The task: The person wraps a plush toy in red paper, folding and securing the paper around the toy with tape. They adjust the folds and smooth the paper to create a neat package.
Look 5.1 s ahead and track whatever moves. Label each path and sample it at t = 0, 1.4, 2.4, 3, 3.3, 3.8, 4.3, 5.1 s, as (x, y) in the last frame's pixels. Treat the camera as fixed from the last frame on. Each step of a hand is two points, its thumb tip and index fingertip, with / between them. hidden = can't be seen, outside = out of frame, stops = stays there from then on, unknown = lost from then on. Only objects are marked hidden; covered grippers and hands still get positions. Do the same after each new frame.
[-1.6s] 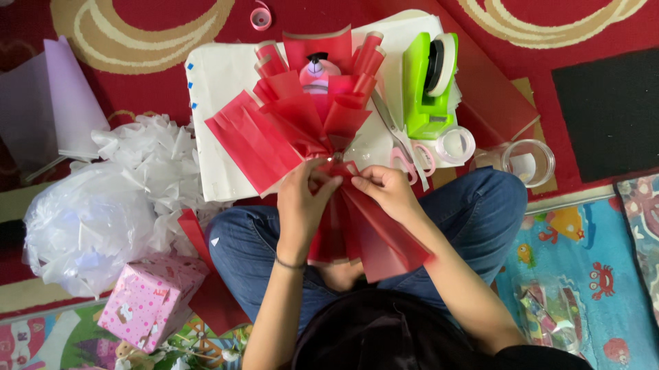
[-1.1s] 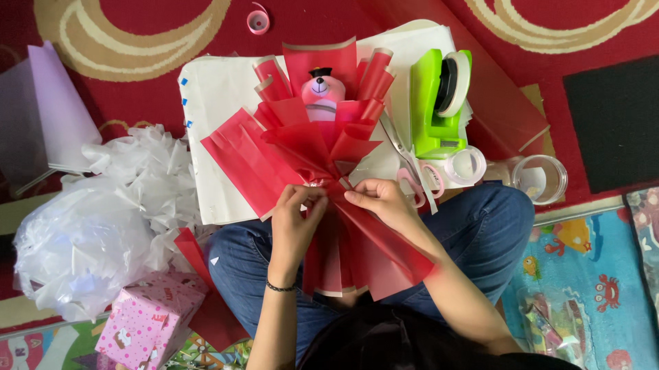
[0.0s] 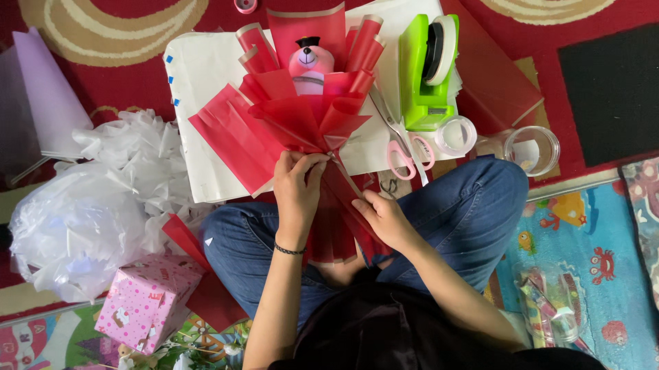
red wrapping paper sheet with gold edge: (355, 206) (351, 215) (355, 218) (354, 214) (353, 213) (350, 212) (357, 203) (366, 221)
left hand: (323, 161)/(326, 157) (332, 172)/(324, 163) (333, 178)/(322, 164) (326, 174)/(323, 167) (334, 185)/(323, 162) (335, 183)/(320, 160) (360, 211)/(320, 171) (321, 233)/(299, 178)
right hand: (355, 201)/(358, 207) (359, 242)/(360, 238) (411, 253)/(401, 236) (354, 239)/(352, 220) (354, 240)/(352, 221) (355, 239)/(354, 222) (361, 244)/(360, 225) (401, 204)/(396, 198)

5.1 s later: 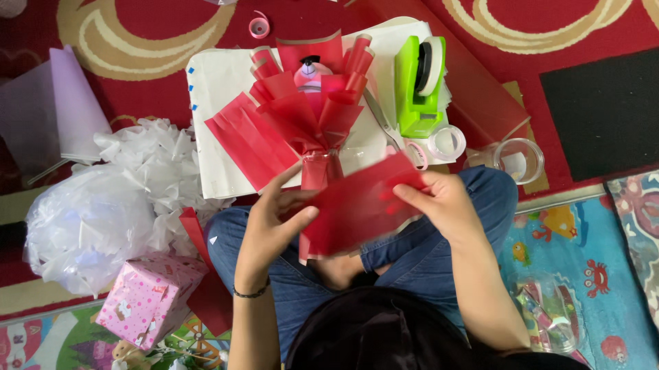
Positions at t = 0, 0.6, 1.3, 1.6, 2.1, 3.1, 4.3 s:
red wrapping paper sheet with gold edge: (362, 206) (353, 202) (341, 204) (330, 221) (355, 216) (356, 191) (255, 180)
left hand: (321, 212)/(303, 166) (321, 198)/(319, 187) (313, 217)/(309, 204) (292, 239)/(282, 221) (318, 259)/(303, 226) (300, 196)/(295, 178) (199, 197)/(185, 182)
right hand: (393, 191)/(390, 187) (400, 196)/(391, 184) (389, 181)/(404, 202) (379, 194)/(381, 176) (382, 200)/(381, 186) (429, 199)/(444, 169) (423, 196)/(426, 177)

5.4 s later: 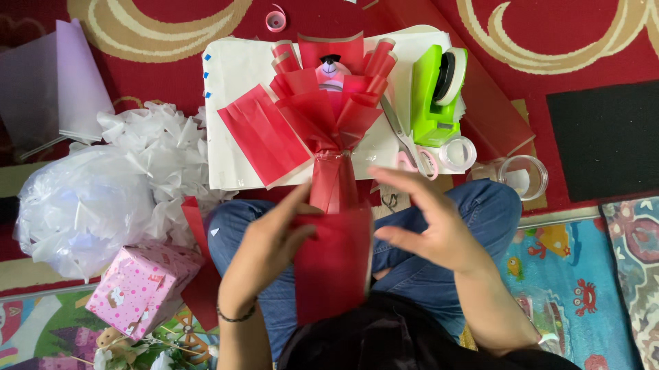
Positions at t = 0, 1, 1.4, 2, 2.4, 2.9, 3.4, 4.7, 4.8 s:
red wrapping paper sheet with gold edge: (333, 262) (394, 269) (448, 240) (389, 206) (404, 245) (388, 220) (362, 215) (378, 220) (375, 218)
left hand: (313, 232)/(310, 180) (382, 273)/(381, 238) (387, 273)/(378, 241) (341, 226)/(336, 201) (307, 236)/(298, 185) (359, 204)/(360, 204) (348, 218)/(357, 184) (368, 212)/(362, 197) (367, 214)/(362, 197)
right hand: (373, 237)/(377, 171) (412, 269)/(401, 255) (510, 237)/(512, 215) (451, 202)/(460, 184) (441, 219)/(441, 178) (404, 214)/(403, 167) (368, 233)/(364, 213) (395, 218)/(400, 216) (381, 226)/(386, 226)

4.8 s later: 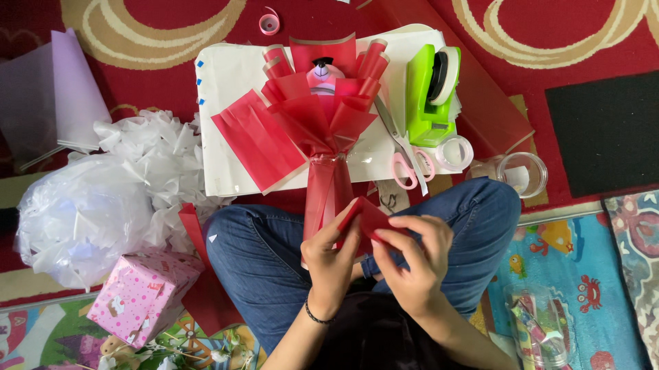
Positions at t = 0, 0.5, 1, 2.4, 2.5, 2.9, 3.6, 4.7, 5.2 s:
red wrapping paper sheet with gold edge: (369, 224) (357, 230) (380, 258) (375, 261) (376, 262) (370, 259) (323, 204) (333, 208) (332, 197)
left hand: (361, 220)/(356, 203) (344, 211)/(356, 202) (385, 233)/(375, 206) (378, 221)/(370, 203) (379, 223)/(373, 204) (371, 211)/(371, 208) (268, 165)/(276, 192) (277, 168)/(286, 193) (270, 163)/(274, 175)
right hand: (375, 232)/(379, 232) (363, 235)/(362, 231) (373, 219)/(373, 222) (378, 220)/(372, 219) (377, 220)/(372, 217) (371, 215)/(378, 213) (381, 238)/(379, 236) (380, 235)/(368, 231) (392, 224)/(391, 213)

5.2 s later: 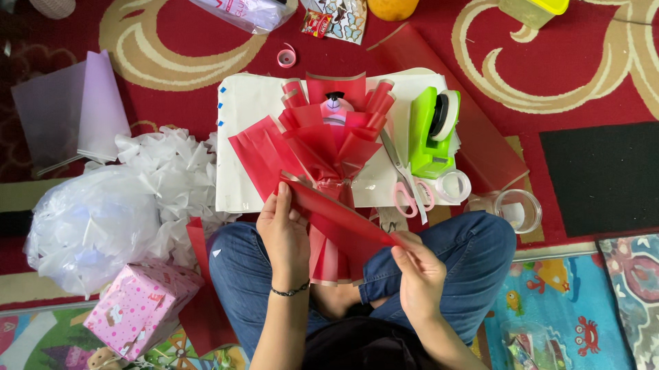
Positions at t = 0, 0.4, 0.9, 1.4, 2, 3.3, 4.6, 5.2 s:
red wrapping paper sheet with gold edge: (340, 222) (333, 233) (332, 235) (348, 233) (376, 265) (368, 234) (358, 232) (355, 243)
left hand: (284, 187)/(287, 198) (295, 192)/(303, 203) (293, 197)/(294, 206) (311, 210)/(312, 211) (355, 216)/(348, 221) (345, 190)/(338, 188) (348, 188)/(332, 179) (346, 197)/(341, 190)
right hand: (395, 252)/(394, 241) (384, 259)/(376, 252) (375, 266)/(379, 246) (397, 291)/(389, 238) (355, 228)/(358, 222) (379, 255)/(378, 263) (366, 255)/(367, 262) (368, 269)/(377, 283)

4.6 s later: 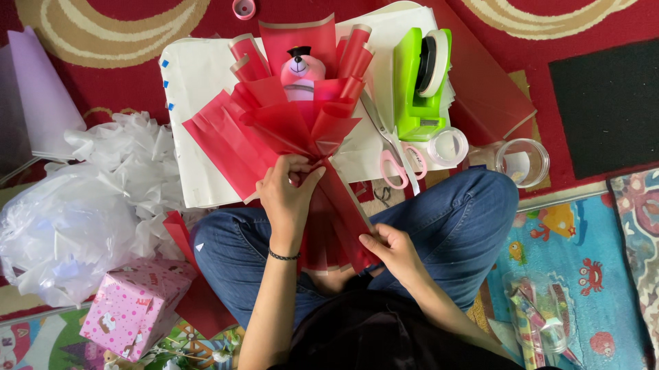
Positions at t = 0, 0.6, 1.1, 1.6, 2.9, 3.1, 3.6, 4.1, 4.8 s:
red wrapping paper sheet with gold edge: (343, 216) (341, 229) (337, 221) (336, 220) (337, 221) (336, 224) (342, 230) (345, 230) (350, 230)
left hand: (324, 170)/(305, 163) (324, 181)/(317, 173) (321, 172)/(313, 168) (322, 173)/(302, 170) stops
right hand: (355, 238)/(358, 244) (359, 252)/(370, 265) (355, 245)/(358, 252) (357, 253)/(360, 258) (355, 258)/(358, 258) (355, 262)/(359, 263) (380, 288)/(371, 241) (341, 189)/(347, 171) (330, 181)/(335, 176)

